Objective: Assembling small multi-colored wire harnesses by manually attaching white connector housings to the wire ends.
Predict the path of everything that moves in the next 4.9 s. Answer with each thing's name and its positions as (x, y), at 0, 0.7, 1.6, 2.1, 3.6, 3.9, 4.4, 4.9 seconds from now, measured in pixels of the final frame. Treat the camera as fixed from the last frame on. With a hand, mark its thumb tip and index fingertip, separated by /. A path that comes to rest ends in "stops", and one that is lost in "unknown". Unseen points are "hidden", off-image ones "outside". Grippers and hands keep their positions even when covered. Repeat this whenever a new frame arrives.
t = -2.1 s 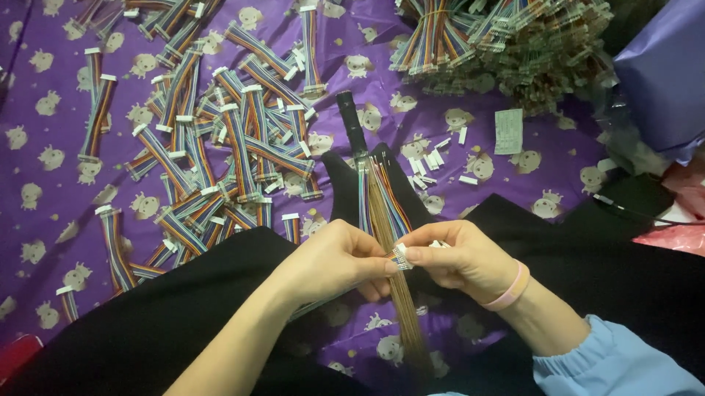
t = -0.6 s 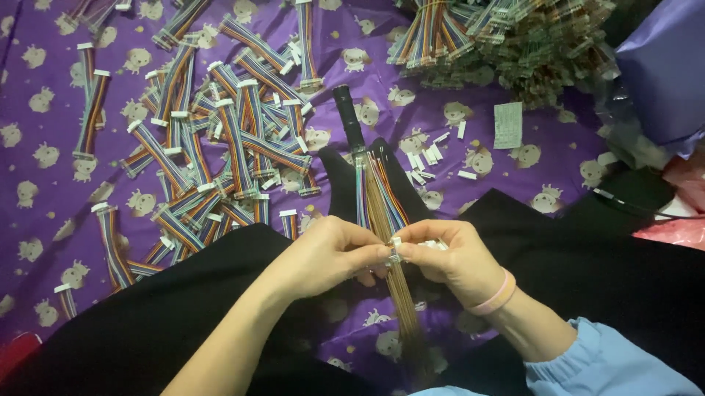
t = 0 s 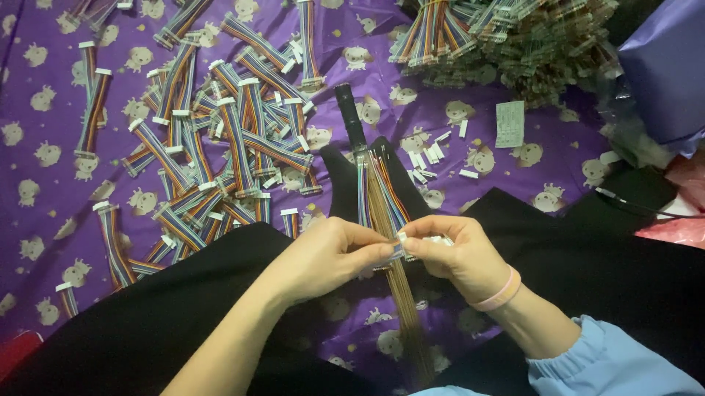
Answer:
rainbow ribbon wire harness: (344, 270) (332, 264) (339, 270) (331, 268) (221, 156) (202, 145) stops
rainbow ribbon wire harness: (391, 196) (391, 196) (391, 196) (391, 196) (391, 196) (392, 208) (396, 178) (374, 182)
handful of white connector housings: (437, 241) (434, 244) (435, 243) (432, 244) (432, 251) (428, 254) (428, 263) hidden
left hand: (386, 251)/(393, 258) (383, 251)/(384, 259) (379, 247)/(379, 257) (382, 244)/(376, 256) (327, 208)/(320, 199) (374, 233)/(361, 240) (397, 221)/(382, 229) (402, 227)/(417, 235)
right hand: (407, 244)/(403, 237) (398, 244)/(396, 238) (403, 247)/(397, 241) (402, 247)/(397, 241) (399, 249)/(398, 256) (399, 257)/(396, 261) (400, 232)/(405, 261) (411, 258)/(412, 279)

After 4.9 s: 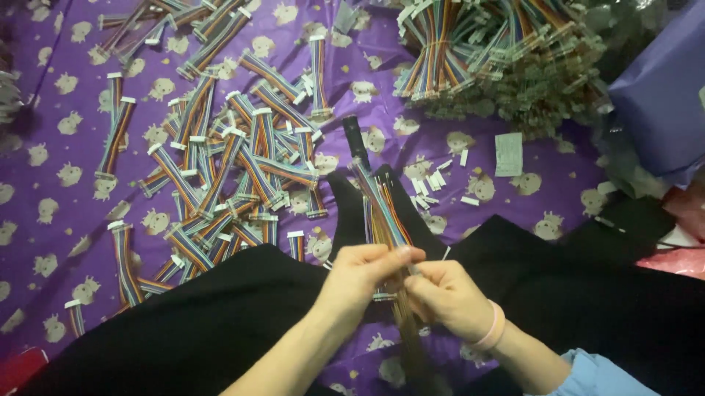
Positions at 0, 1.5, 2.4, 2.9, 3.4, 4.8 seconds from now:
rainbow ribbon wire harness: (381, 211) (391, 305) (397, 295) (388, 277) (378, 282) (364, 299)
handful of white connector housings: hidden hidden (463, 268) (450, 264) (443, 270) (451, 283)
left hand: (405, 253)/(419, 261) (420, 268)/(431, 268) (420, 280)/(425, 288) (405, 258)/(416, 260) (407, 270)/(415, 275) (405, 285)/(407, 289)
right hand: (414, 283)/(414, 304) (429, 251)/(416, 260) (432, 252)/(416, 259) (444, 233)/(424, 227) (434, 253)/(411, 237) (427, 269)/(414, 257)

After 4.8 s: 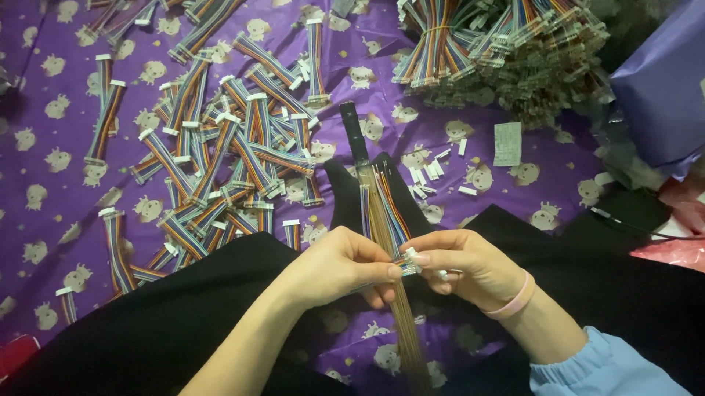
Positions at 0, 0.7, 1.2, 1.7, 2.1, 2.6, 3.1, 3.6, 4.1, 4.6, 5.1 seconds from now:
rainbow ribbon wire harness: (355, 288) (355, 288) (357, 288) (361, 283) (361, 282) (361, 282) (361, 283) (361, 289) (365, 305) (363, 298) (356, 297)
left hand: (397, 274)/(399, 279) (395, 276)/(395, 281) (398, 277)/(398, 278) (401, 272)/(405, 273) (402, 273)/(406, 273) (403, 270)/(407, 271) (403, 269)/(407, 272) (401, 269)/(407, 270) (410, 274)/(416, 283) (405, 268)/(410, 274) (404, 267)/(409, 271)
right hand: (419, 259)/(406, 247) (418, 258)/(405, 245) (418, 258)/(406, 248) (418, 248)/(407, 232) (414, 249)/(406, 251) (419, 248)/(412, 255) (422, 243)/(414, 251) (421, 245)/(405, 236) (413, 244)/(405, 256) (415, 238)/(408, 256) (413, 264)/(400, 242)

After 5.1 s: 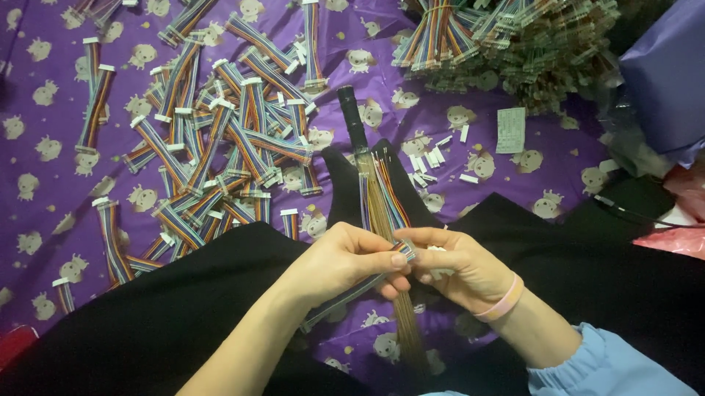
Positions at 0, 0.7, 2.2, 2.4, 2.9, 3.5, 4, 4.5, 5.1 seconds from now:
rainbow ribbon wire harness: (355, 289) (351, 296) (349, 294) (351, 295) (352, 296) (347, 286) (345, 274) (345, 278) (343, 265)
left hand: (403, 259)/(409, 262) (403, 279)/(404, 287) (396, 277)/(394, 289) (396, 277)/(394, 287) (398, 280)/(394, 291) (391, 269)/(389, 282) (388, 261)/(388, 281) (388, 270)/(384, 288) (387, 263)/(384, 279)
right hand: (413, 255)/(399, 232) (421, 257)/(405, 244) (413, 260)/(401, 244) (413, 259)/(401, 244) (412, 262)/(401, 249) (404, 265)/(398, 253) (404, 262)/(400, 250) (397, 265)/(393, 254) (401, 248)/(398, 240)

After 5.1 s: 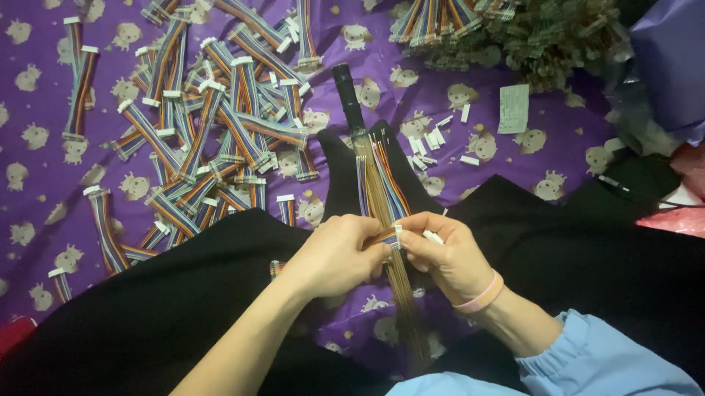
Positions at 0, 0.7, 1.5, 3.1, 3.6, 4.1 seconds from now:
rainbow ribbon wire harness: (335, 256) (222, 139) (192, 141) stops
rainbow ribbon wire harness: (363, 197) (363, 197) (367, 201) (462, 141) (611, 51) (585, 68)
bamboo stick bundle with black handle: (380, 210) (380, 210) (380, 210) (372, 210) (383, 171) (391, 142)
handful of white connector housings: (433, 238) (453, 217) (410, 247) (477, 229) hidden hidden
left hand: (382, 252)/(379, 268) (279, 179)/(261, 146) (370, 236)/(348, 258) (410, 285)/(374, 284) unknown
right hand: (397, 235)/(395, 227) (420, 211)/(422, 221) (388, 249)/(387, 254) (459, 198)/(439, 203) (543, 144)/(523, 148) (525, 136)/(505, 131)

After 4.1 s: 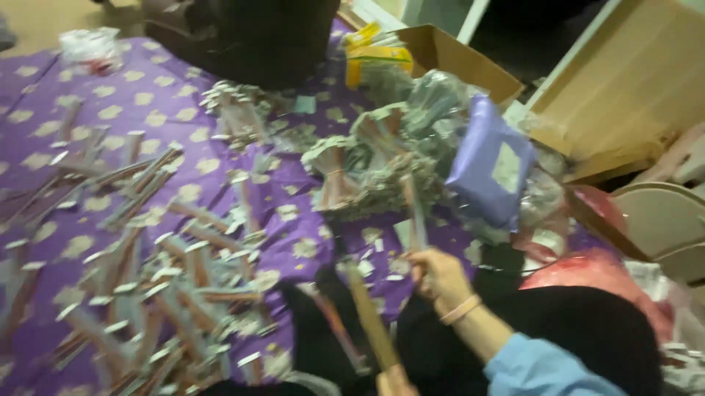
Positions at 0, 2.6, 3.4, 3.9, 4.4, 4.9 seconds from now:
rainbow ribbon wire harness: (415, 218) (386, 244) (411, 324) (439, 343) (436, 346) (433, 346)
bamboo stick bundle with black handle: (362, 303) (561, 135) (468, 161) stops
left hand: (407, 368)/(412, 374) (403, 254)/(411, 256) (384, 284)/(393, 285) (434, 305)/(443, 311) stops
right hand: (423, 254)/(414, 255) (455, 238)/(451, 252) (445, 364)/(441, 379) (428, 291)/(422, 307) (429, 296)/(426, 311) (430, 300)/(428, 311)

